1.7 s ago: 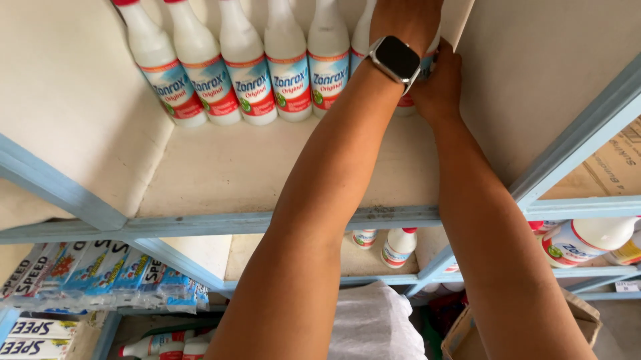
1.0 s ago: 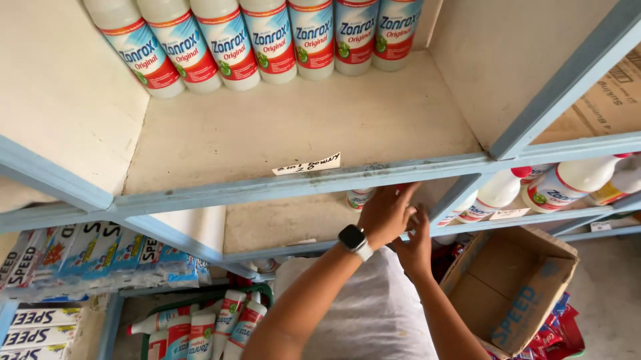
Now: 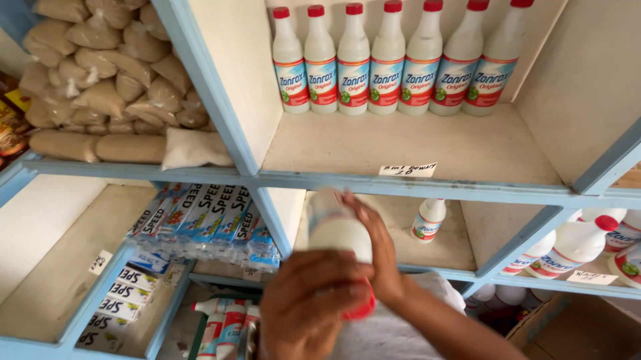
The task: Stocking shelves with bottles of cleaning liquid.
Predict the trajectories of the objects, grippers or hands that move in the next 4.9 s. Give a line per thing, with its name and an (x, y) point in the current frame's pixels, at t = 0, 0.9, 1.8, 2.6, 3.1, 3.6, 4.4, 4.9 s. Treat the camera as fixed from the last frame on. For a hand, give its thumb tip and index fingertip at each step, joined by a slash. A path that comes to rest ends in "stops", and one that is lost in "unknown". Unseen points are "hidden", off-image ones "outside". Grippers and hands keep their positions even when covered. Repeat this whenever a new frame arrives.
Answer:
white Zonrox bleach bottle with red cap: (339, 238) (286, 125) (301, 84) (297, 94) (278, 82) stops
white Zonrox bleach bottle with red cap: (429, 220) (429, 220) (429, 220) (429, 220) (429, 234) (429, 249) (316, 172) (316, 105)
left hand: (359, 302)/(359, 289) (265, 58)/(261, 54) (284, 50)/(275, 37) (298, 58)/(287, 24) (450, 240)/(448, 218) (431, 264)/(446, 256) (325, 201)/(329, 162) (320, 112)/(293, 45)
right hand: (345, 247)/(359, 209) (280, 153)/(297, 99) (276, 116)/(296, 86) (345, 271)/(335, 242) (429, 245)/(444, 221) (429, 260)/(437, 235) (315, 189)/(326, 138) (304, 147)/(335, 92)

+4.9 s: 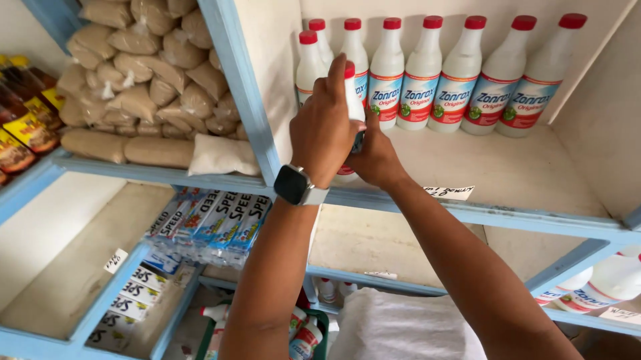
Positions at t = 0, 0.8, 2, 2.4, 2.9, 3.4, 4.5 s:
white Zonrox bleach bottle with red cap: (354, 115) (362, 72) (381, 63) stops
white Zonrox bleach bottle with red cap: (325, 290) (325, 290) (325, 290) (325, 290) (325, 290) hidden (333, 316)
left hand: (360, 123)/(340, 56) (350, 70)/(346, 24) (336, 293)/(339, 288) outside (330, 348)/(331, 338) (343, 275)/(338, 263) (335, 313)/(336, 288)
right hand: (337, 157)/(370, 103) (343, 109)/(372, 76) (328, 173)/(331, 145) (321, 308)/(309, 300) (336, 342)/(331, 336) (347, 330)/(340, 323) (337, 341)/(338, 296)

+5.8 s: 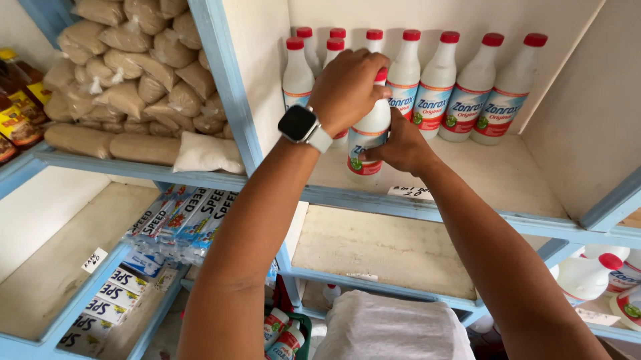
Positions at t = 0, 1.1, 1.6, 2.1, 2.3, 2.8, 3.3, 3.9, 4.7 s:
white Zonrox bleach bottle with red cap: (369, 135) (373, 122) (376, 124) hidden hidden hidden hidden hidden (388, 71)
white Zonrox bleach bottle with red cap: (332, 293) (332, 293) (332, 293) (332, 293) (332, 293) (332, 293) (320, 286) (292, 308) (420, 225)
left hand: (388, 93)/(385, 65) (380, 62)/(381, 43) (380, 65)/(382, 45) unknown
right hand: (360, 159)/(375, 110) (355, 123)/(389, 85) (356, 119)/(388, 89) (391, 159)/(419, 116) (356, 263)/(368, 236) (315, 323)/(312, 317) (319, 296)/(313, 293) (313, 313)/(307, 293) (408, 236)/(427, 189)

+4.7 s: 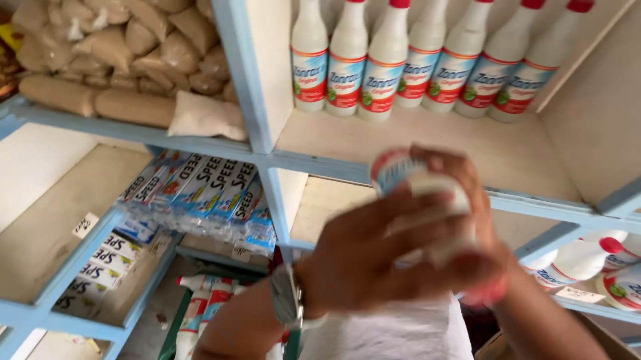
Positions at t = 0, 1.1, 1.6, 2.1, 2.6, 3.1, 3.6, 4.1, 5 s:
white Zonrox bleach bottle with red cap: (426, 205) (439, 100) (435, 100) (434, 95) (434, 86) (483, 25) stops
white Zonrox bleach bottle with red cap: (227, 296) (227, 296) (227, 296) (227, 296) (227, 296) (227, 296) (227, 296) (227, 296) (242, 289)
left hand: (444, 263)/(485, 264) (457, 69)/(474, 33) (466, 66)/(448, 17) (434, 40)/(449, 14) (440, 35)/(452, 8) (424, 137)/(426, 99) (269, 297)/(269, 294) (244, 328)/(245, 339) (222, 315)/(225, 319)
right hand: (409, 216)/(432, 169) (429, 139)/(430, 98) (413, 144)/(428, 100) (410, 128)/(433, 92) (404, 123)/(440, 87) (476, 111)/(493, 91) (299, 284)/(295, 277) (289, 317)/(285, 310) (294, 317)/(289, 313)

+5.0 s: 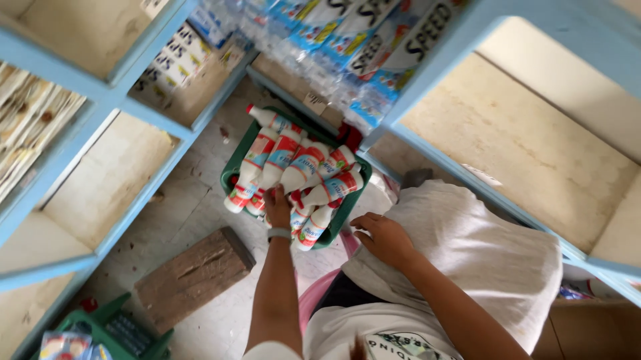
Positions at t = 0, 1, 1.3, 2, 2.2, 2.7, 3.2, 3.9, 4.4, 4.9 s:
white Zonrox bleach bottle with red cap: (302, 168) hidden outside outside outside outside hidden hidden hidden hidden

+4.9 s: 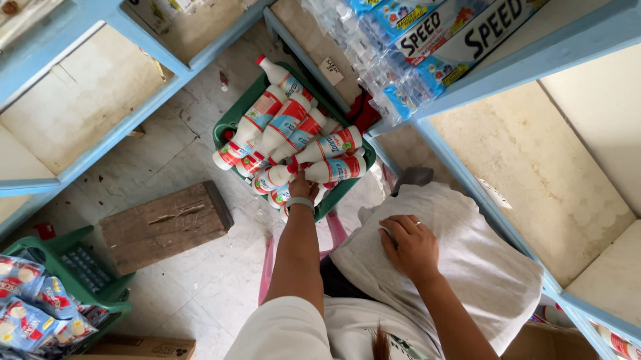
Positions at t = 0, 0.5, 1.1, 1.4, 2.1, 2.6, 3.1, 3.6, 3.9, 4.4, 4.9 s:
white Zonrox bleach bottle with red cap: (335, 170) (347, 168) outside hidden outside outside outside outside outside hidden hidden
left hand: (300, 165)/(305, 172) (330, 169)/(313, 161) unknown
right hand: (383, 232)/(383, 226) (390, 235)/(393, 219) outside/(571, 353) outside outside outside outside outside outside (407, 249)/(408, 240) (389, 230)/(388, 226)

